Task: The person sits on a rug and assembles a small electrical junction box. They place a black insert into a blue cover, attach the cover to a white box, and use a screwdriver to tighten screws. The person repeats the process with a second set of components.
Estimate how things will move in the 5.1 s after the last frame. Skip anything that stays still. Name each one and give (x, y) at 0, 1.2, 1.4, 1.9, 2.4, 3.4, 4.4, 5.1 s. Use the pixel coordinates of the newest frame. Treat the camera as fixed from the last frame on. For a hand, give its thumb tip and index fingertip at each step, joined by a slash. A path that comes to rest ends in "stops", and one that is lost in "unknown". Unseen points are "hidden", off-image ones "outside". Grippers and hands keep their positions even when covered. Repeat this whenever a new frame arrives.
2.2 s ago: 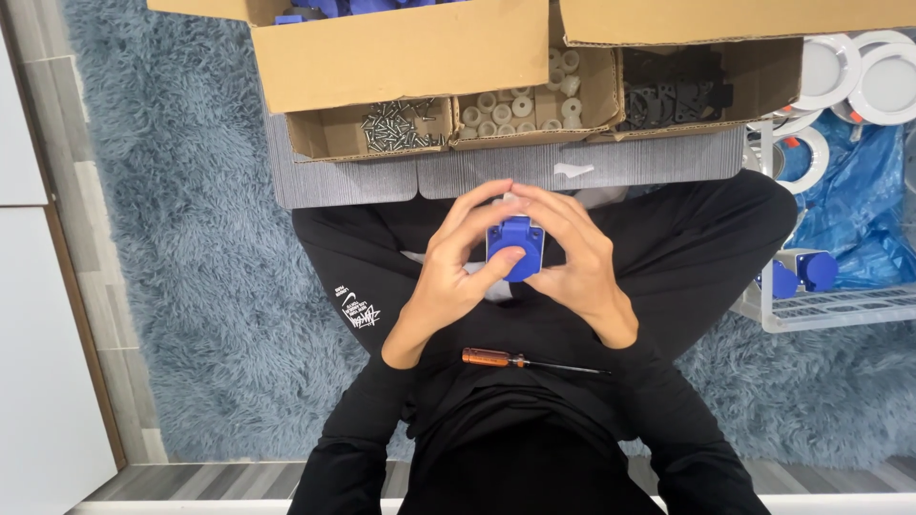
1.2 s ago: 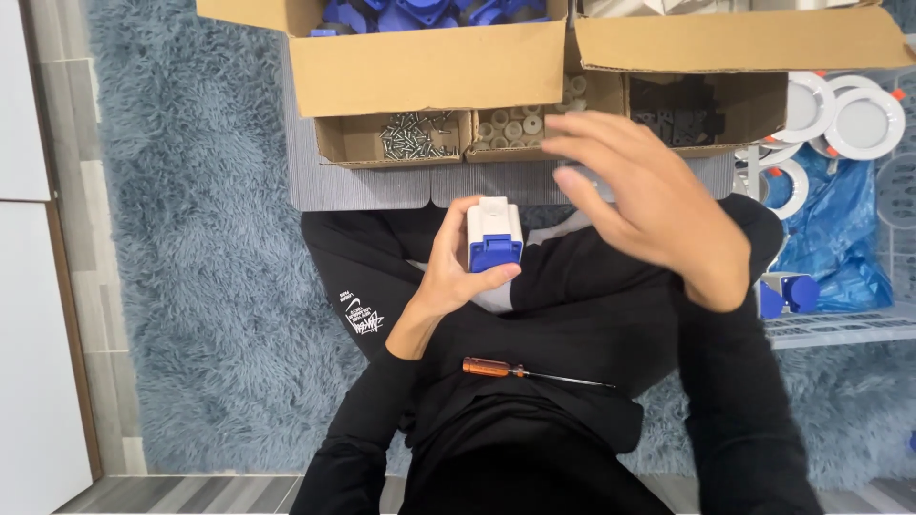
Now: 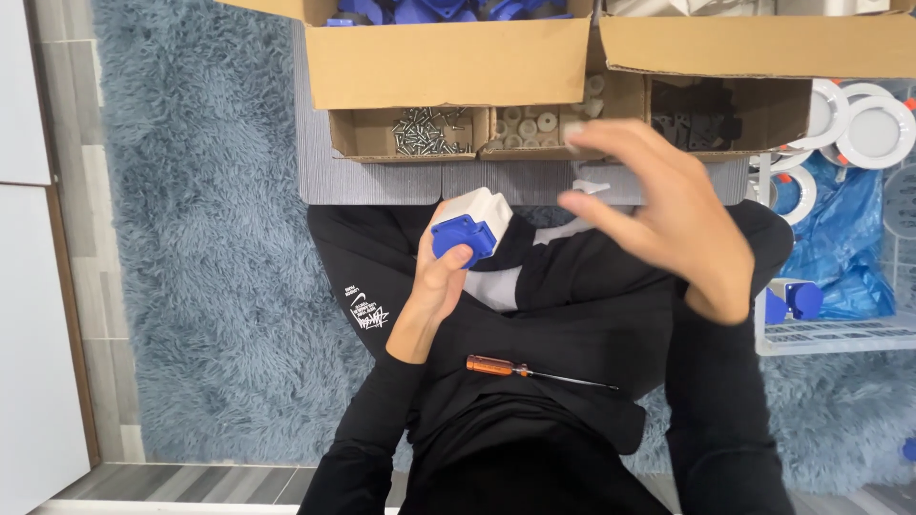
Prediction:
white junction box with blue cover: (469, 229) (508, 244) (512, 246) (531, 257) (531, 273) (507, 200) (522, 189) (523, 192)
orange-handled screwdriver: (521, 370) (521, 370) (521, 370) (521, 370) (521, 370) (515, 374) (586, 159) (503, 122)
small white round grommet: (574, 136) (549, 241) (552, 245) hidden hidden hidden hidden hidden
left hand: (470, 255)/(470, 200) (519, 272)/(502, 219) (526, 274)/(508, 220) (559, 301)/(526, 231) (549, 315)/(530, 239) (536, 229)/(485, 191) (555, 219)/(499, 189) (533, 244)/(475, 210)
right hand: (566, 202)/(576, 140) (552, 250)/(549, 237) (555, 248)/(553, 239) (569, 231)/(551, 243) (569, 224)/(555, 283) (499, 377)/(500, 365) (634, 157)/(717, 137) (508, 128)/(566, 90)

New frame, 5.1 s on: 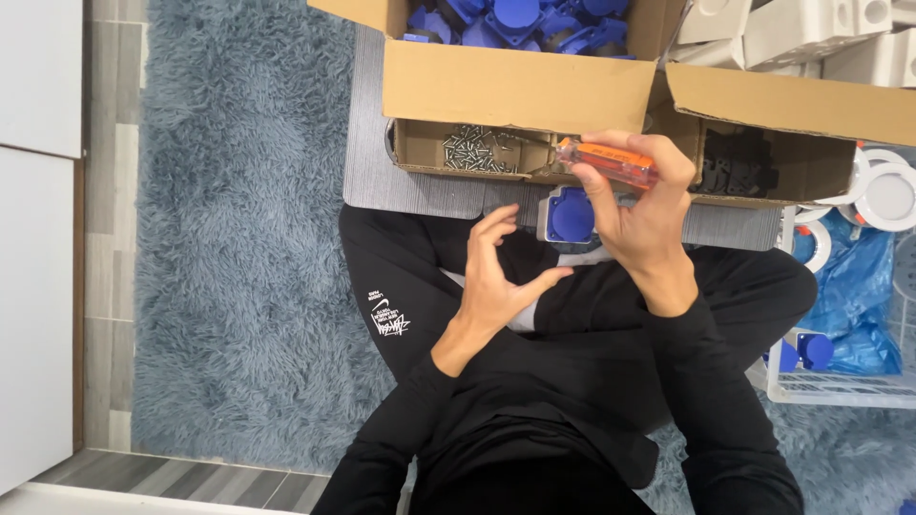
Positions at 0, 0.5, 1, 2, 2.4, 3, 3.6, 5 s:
orange-handled screwdriver: (570, 152) (704, 200) (774, 253) (809, 226) (799, 206) (751, 197) (782, 204) (753, 198)
small metal screw: hidden (518, 146) (537, 200) (650, 243) (647, 230) (639, 229) (652, 231) (641, 230)
left hand: (569, 269)/(516, 229) (495, 223)/(476, 203) (534, 206)/(530, 185) (560, 250)/(581, 204) (587, 250)/(575, 198) stops
right hand: (568, 157)/(635, 128) (742, 195)/(842, 192) (830, 252)/outside (769, 191)/outside (751, 175)/outside (695, 184)/(813, 95) (736, 207)/(815, 102) (695, 171)/(788, 90)

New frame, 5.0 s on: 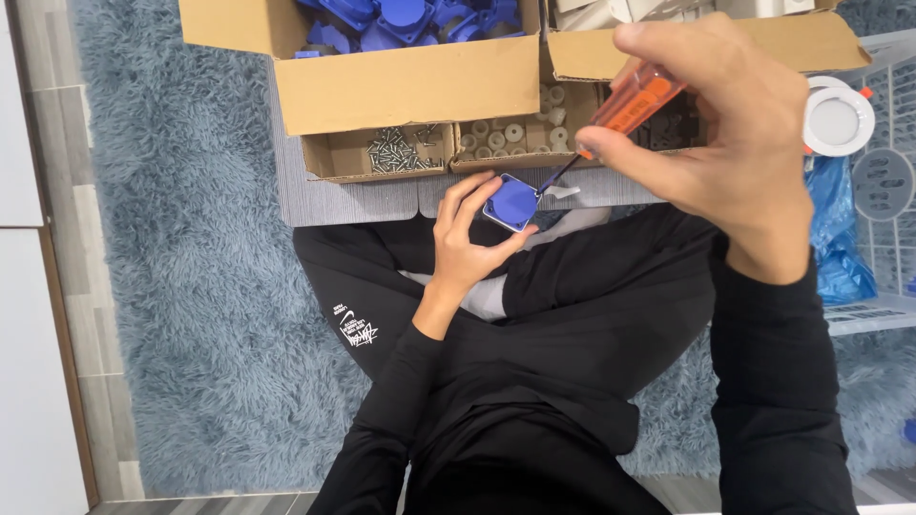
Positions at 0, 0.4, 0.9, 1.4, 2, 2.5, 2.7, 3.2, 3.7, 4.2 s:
orange-handled screwdriver: (593, 143) (595, 151) (590, 153) (593, 156) (581, 167) (583, 161) (583, 166) (574, 173) (582, 168) (574, 181)
right hand: (579, 129)/(627, 35) (543, 128)/(633, 51) (614, 173)/(625, 61) (550, 133)/(632, 71) (607, 184)/(600, 87) (546, 134)/(595, 82) (515, 143)/(602, 85) (604, 186)/(588, 107) (558, 140)/(594, 93) (621, 190)/(581, 123)

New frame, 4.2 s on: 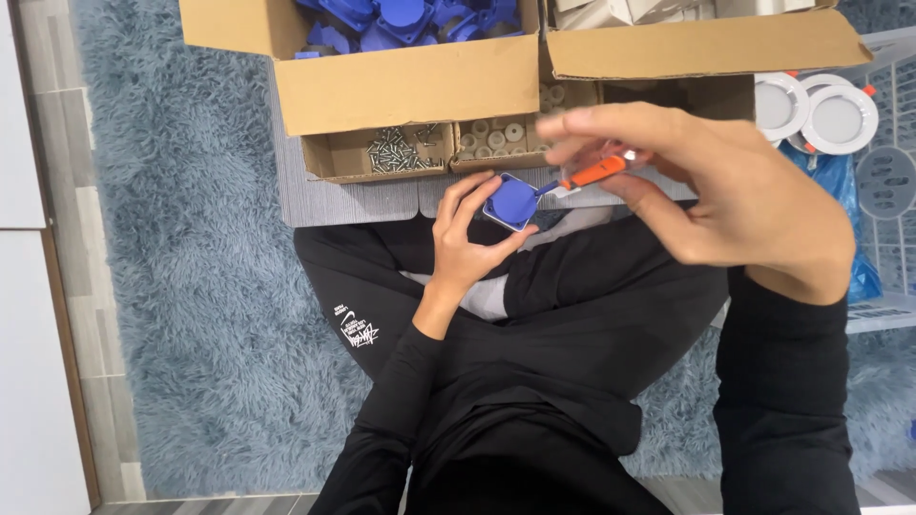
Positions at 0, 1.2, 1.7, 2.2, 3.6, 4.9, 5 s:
orange-handled screwdriver: (570, 179) (569, 183) (579, 171) (566, 180) (575, 161) (669, 126) (631, 136)
left hand: (532, 226)/(497, 180) (531, 226)/(496, 179) (533, 224)/(496, 180) (532, 225)/(496, 180) (531, 212)/(496, 176) (536, 208)/(500, 173) (538, 208)/(499, 174)
right hand: (618, 188)/(576, 120) (606, 188)/(581, 129) (545, 158)/(608, 100) (587, 191)/(585, 122) (584, 149)/(646, 93) (759, 116)/(740, 75) (719, 120)/(714, 82)

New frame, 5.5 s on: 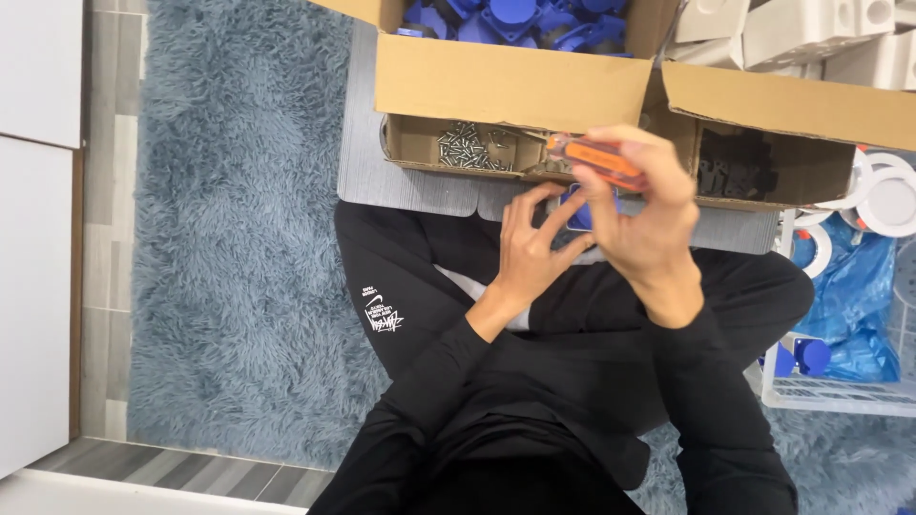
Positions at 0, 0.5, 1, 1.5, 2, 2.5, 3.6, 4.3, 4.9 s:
orange-handled screwdriver: (560, 147) (577, 158) (663, 226) (674, 282) (688, 294) (697, 289) (704, 286) (808, 241) (754, 203)
small metal screw: hidden hidden hidden hidden hidden hidden hidden (608, 188) (590, 196)
small metal screw: hidden hidden (501, 167) (514, 236) (539, 251) (543, 244) (561, 270) (655, 231) (665, 224)
left hand: (597, 233)/(583, 193) (583, 245)/(563, 203) (497, 222)/(477, 196) (521, 242)/(514, 224) (527, 250)/(529, 242) (530, 247)/(534, 233) (554, 271)/(555, 258) (580, 245)/(574, 204) (592, 254)/(582, 210)
right hand: (579, 166)/(634, 143) (598, 178)/(654, 166) (721, 256)/(793, 264) (735, 306)/(798, 313) (748, 313)/(794, 309) (760, 308)/(798, 303) (769, 294)/(809, 279) (883, 240)/outside (779, 211)/outside

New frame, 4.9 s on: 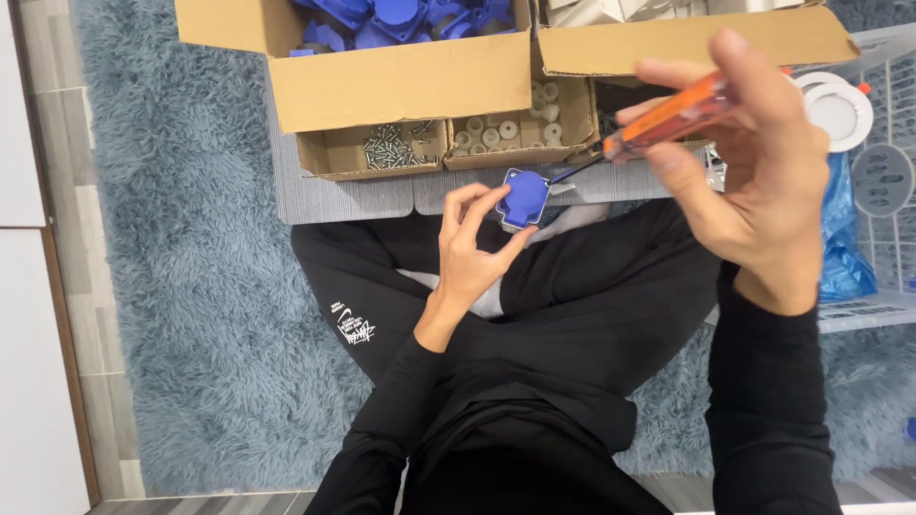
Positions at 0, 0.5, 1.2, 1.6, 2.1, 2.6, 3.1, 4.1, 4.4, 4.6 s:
orange-handled screwdriver: (618, 146) (602, 134) (598, 138) (601, 138) (598, 148) (592, 141) (589, 140) (586, 142) stops
right hand: (651, 148)/(725, 42) (581, 110)/(656, 32) (607, 153)/(637, 25) (563, 104)/(639, 48) (634, 166)/(619, 48) (570, 116)/(605, 55) (554, 144)/(590, 52) (543, 136)/(599, 49) (630, 169)/(598, 67) (593, 160)/(600, 62)

